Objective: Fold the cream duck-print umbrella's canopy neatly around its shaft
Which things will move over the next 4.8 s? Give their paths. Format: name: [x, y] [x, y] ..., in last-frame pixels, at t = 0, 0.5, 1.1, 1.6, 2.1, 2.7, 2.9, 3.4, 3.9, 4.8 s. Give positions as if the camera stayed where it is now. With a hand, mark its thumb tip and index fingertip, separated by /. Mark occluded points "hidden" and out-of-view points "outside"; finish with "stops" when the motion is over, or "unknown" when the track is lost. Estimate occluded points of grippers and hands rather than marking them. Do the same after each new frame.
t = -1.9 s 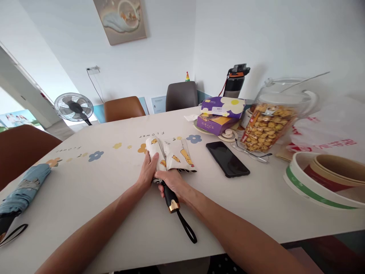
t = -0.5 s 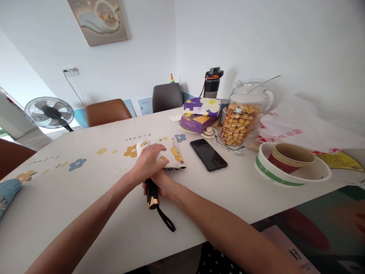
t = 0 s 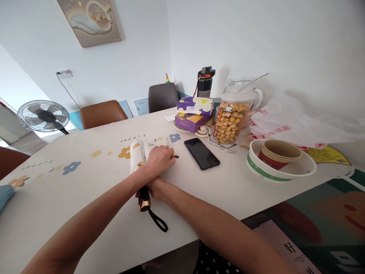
cream duck-print folding umbrella: [141, 163] [143, 162] [143, 160] [140, 160] [139, 164] [131, 167] [129, 169] [134, 166] [132, 168] [138, 167]
left hand: [171, 157]/[171, 160] [111, 163]/[112, 155] [115, 173]/[119, 169] [119, 173]/[121, 168] [136, 157]/[139, 160] [129, 159]/[139, 160] [128, 159]/[138, 160] [134, 160]/[137, 159] [133, 162]/[138, 160] [169, 166]/[170, 163]
right hand: [138, 166]/[137, 173] [131, 173]/[136, 174] [138, 162]/[144, 167] [136, 165]/[141, 169] [132, 171]/[136, 175] [126, 174]/[129, 179] [126, 173]/[129, 176] [128, 177]/[130, 169] [124, 175]/[126, 172] unknown

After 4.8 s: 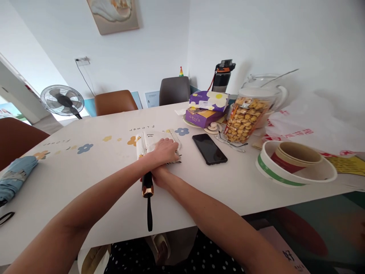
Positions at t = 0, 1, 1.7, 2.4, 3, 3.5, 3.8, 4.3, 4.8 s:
cream duck-print folding umbrella: [146, 154] [147, 152] [149, 152] [150, 146] [139, 150] [148, 152] stops
left hand: [176, 157]/[178, 154] [112, 158]/[114, 154] [131, 160]/[135, 154] [147, 138]/[149, 139] [139, 141]/[144, 142] [145, 144]/[145, 147] [150, 148]/[148, 151] [152, 145]/[150, 138] [179, 152]/[182, 155]

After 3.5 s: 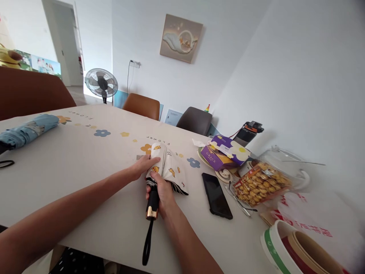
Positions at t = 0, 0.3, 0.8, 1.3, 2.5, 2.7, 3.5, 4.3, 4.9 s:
left hand: [161, 159]/[158, 161] [164, 165]/[159, 166] [167, 163]/[167, 155] [186, 182]/[188, 186] [127, 160]/[130, 163] [138, 154]/[146, 154] [158, 144]/[156, 147] [165, 157]/[165, 161] [167, 157]/[164, 158]
right hand: [152, 171]/[151, 174] [151, 170]/[152, 171] [153, 171]/[152, 176] [156, 170]/[151, 171] [159, 168]/[160, 174] [155, 171]/[158, 174] [147, 176]/[148, 183] [154, 171]/[153, 176] [154, 170]/[154, 170]

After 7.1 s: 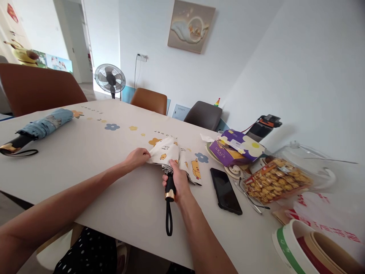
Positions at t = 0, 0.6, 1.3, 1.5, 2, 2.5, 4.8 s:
cream duck-print folding umbrella: [170, 158] [169, 159] [161, 161] [163, 163] [174, 163] [168, 157] [162, 154]
left hand: [146, 158]/[149, 159] [176, 152]/[171, 146] [167, 147]/[168, 152] [169, 149]/[169, 153] [179, 159]/[175, 166] [172, 156]/[174, 158] unknown
right hand: [170, 159]/[171, 168] [167, 161]/[162, 170] [159, 162]/[155, 166] [157, 164]/[156, 167] [166, 165]/[165, 166] [163, 164]/[165, 170] [177, 144]/[176, 140]

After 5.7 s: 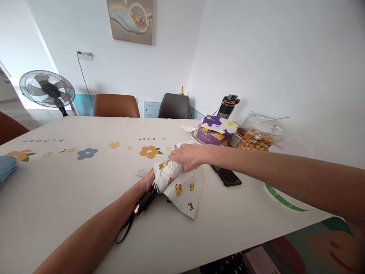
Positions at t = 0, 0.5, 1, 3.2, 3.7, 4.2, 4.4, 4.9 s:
cream duck-print folding umbrella: [169, 172] [177, 174] [179, 174] [162, 164] [165, 170] [171, 176] [172, 179] [189, 178]
right hand: [185, 167]/[175, 166] [196, 164]/[188, 165] [194, 166]/[189, 167] [172, 146]/[169, 150] [167, 159]/[169, 163] [187, 172]/[177, 169] [187, 177]/[180, 171] [196, 172]/[186, 169]

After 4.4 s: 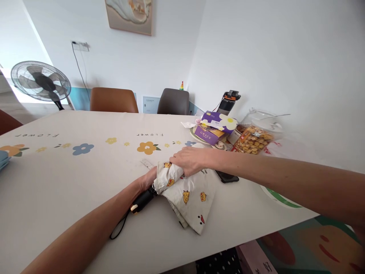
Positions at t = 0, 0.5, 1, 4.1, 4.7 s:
cream duck-print folding umbrella: [170, 175] [187, 175] [173, 167] [170, 174] [181, 172]
left hand: [172, 170]/[175, 165] [183, 166]/[183, 152] [179, 168]/[180, 167] [167, 168]/[170, 163] [186, 175]/[183, 164]
right hand: [185, 173]/[178, 167] [194, 168]/[184, 165] [186, 151]/[178, 147] [184, 167]/[177, 163] [192, 166]/[185, 162]

